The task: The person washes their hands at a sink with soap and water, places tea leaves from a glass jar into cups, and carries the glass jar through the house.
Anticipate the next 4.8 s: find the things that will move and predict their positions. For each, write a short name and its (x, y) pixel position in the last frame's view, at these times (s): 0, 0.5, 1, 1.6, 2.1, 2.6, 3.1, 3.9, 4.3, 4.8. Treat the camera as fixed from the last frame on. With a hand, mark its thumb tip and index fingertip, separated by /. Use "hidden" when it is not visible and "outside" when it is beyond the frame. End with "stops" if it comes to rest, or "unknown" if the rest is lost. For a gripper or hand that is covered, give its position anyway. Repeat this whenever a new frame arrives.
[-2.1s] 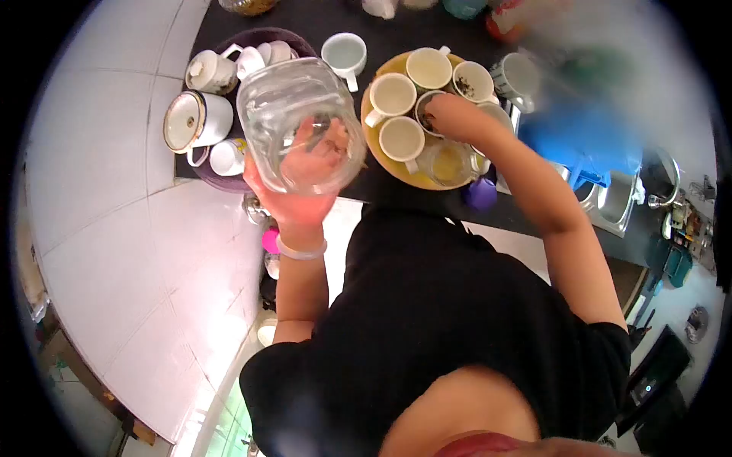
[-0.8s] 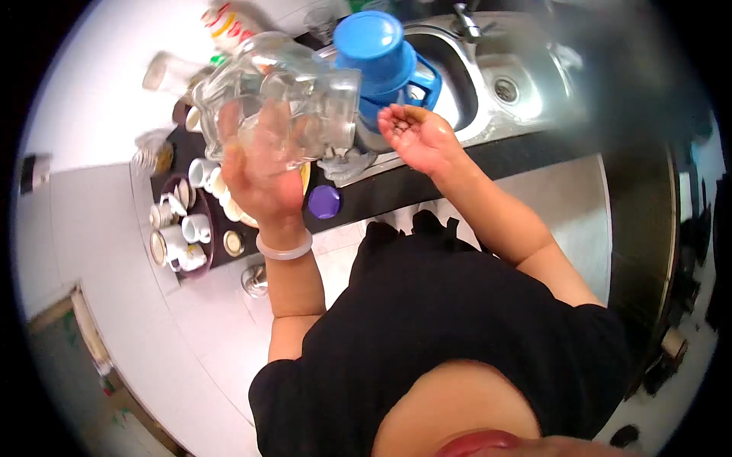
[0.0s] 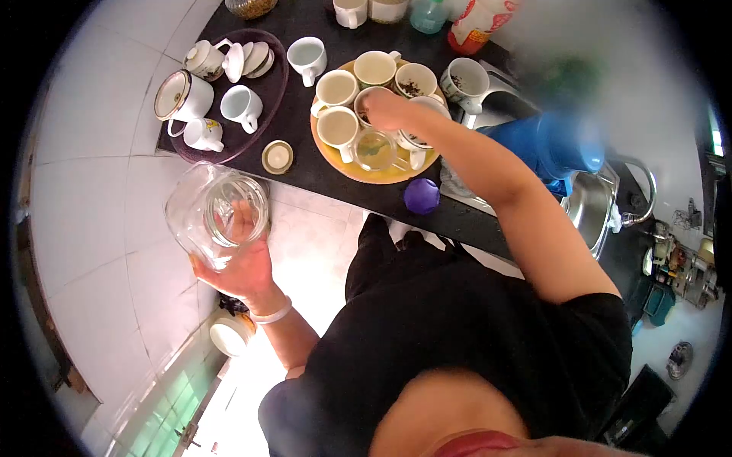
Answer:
clear glass jar: (217, 213) (224, 181) (433, 211) (532, 278) (531, 291) (507, 288) (526, 311) (512, 312) (428, 372) (308, 450)
left hand: (191, 257)/(215, 207) (195, 229)/(232, 180) (420, 275)/(426, 199) (520, 328)/(530, 272) (524, 340)/(524, 283) (503, 339)/(500, 273) (505, 364)/(526, 293) (484, 366)/(507, 306) (395, 413)/(400, 381) outside/(299, 451)
right hand: (365, 109)/(366, 114) (402, 94)/(408, 102) (626, 198)/(620, 201) (596, 208)/(592, 202) (579, 210)/(579, 203) (576, 214)/(575, 216) (598, 171)/(591, 167) (602, 199)/(593, 194) (597, 231)/(597, 229) (490, 273)/(486, 260)

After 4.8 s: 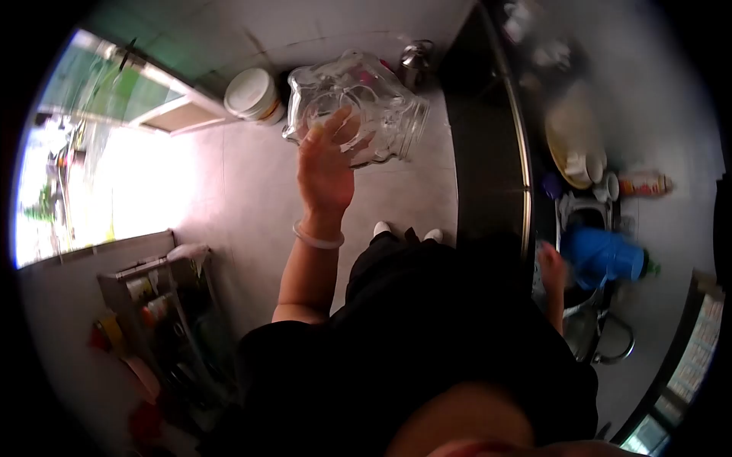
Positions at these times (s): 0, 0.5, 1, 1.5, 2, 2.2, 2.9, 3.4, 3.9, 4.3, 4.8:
clear glass jar: (355, 111) (165, 228) (134, 285) (81, 270) (62, 247) (59, 231) (32, 226) (31, 206) (40, 167) (58, 130) (67, 99)
left hand: (309, 131)/(322, 104) (145, 267)/(158, 230) (130, 314)/(135, 295) (81, 291)/(83, 272) (60, 257)/(64, 247) (58, 242)/(59, 233) (36, 221)/(30, 233) unknown
right hand: (543, 265)/(548, 256) (292, 77)/(282, 80) (160, 81)/(157, 92) (221, 99)/(225, 101) (140, 118)/(145, 118) (101, 136)/(106, 136) (114, 140)/(115, 140) (88, 141)/(90, 140) (107, 126)/(110, 125) (109, 99)/(111, 100) unknown

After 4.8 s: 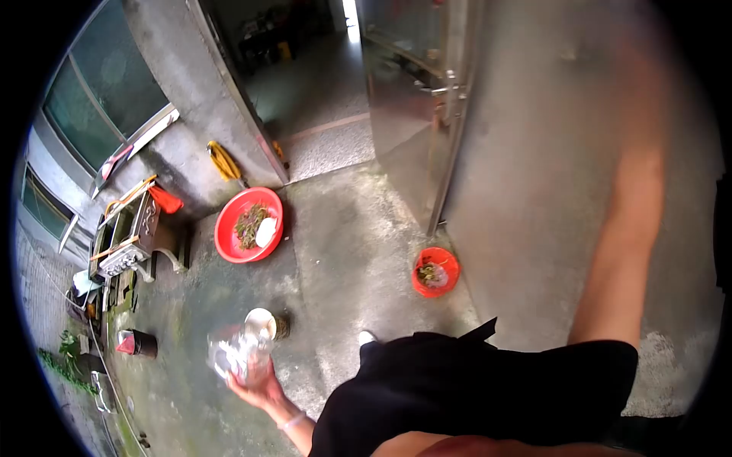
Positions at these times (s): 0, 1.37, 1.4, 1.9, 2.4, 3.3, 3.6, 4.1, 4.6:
clear glass jar: (240, 354) (262, 87) (264, 85) (276, 58) (264, 53) (263, 37) (257, 36) (251, 36) (237, 40)
left hand: (226, 373)/(228, 353) (247, 83)/(257, 80) (249, 80)/(261, 78) (267, 53)/(277, 50) (258, 48)/(264, 47) (259, 31)/(264, 34) (250, 33)/(258, 34) (246, 34)/(250, 35) (233, 38)/(235, 40)

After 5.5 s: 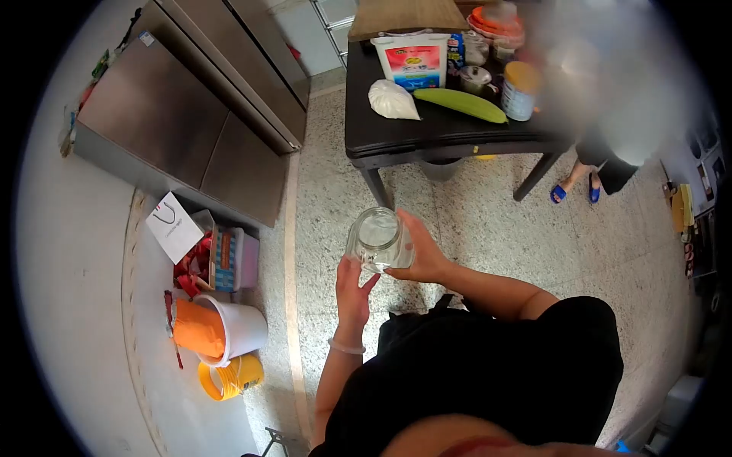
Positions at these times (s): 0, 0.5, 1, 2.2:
clear glass jar: (379, 240) (355, 151) (365, 115) (379, 124)
left hand: (359, 267)/(355, 254) (328, 153)/(329, 149) (322, 117)/(328, 117) (290, 107)/(292, 108)
right hand: (389, 270)/(400, 212) (343, 163)/(365, 128) (349, 118)/(371, 95) (333, 140)/(339, 142)

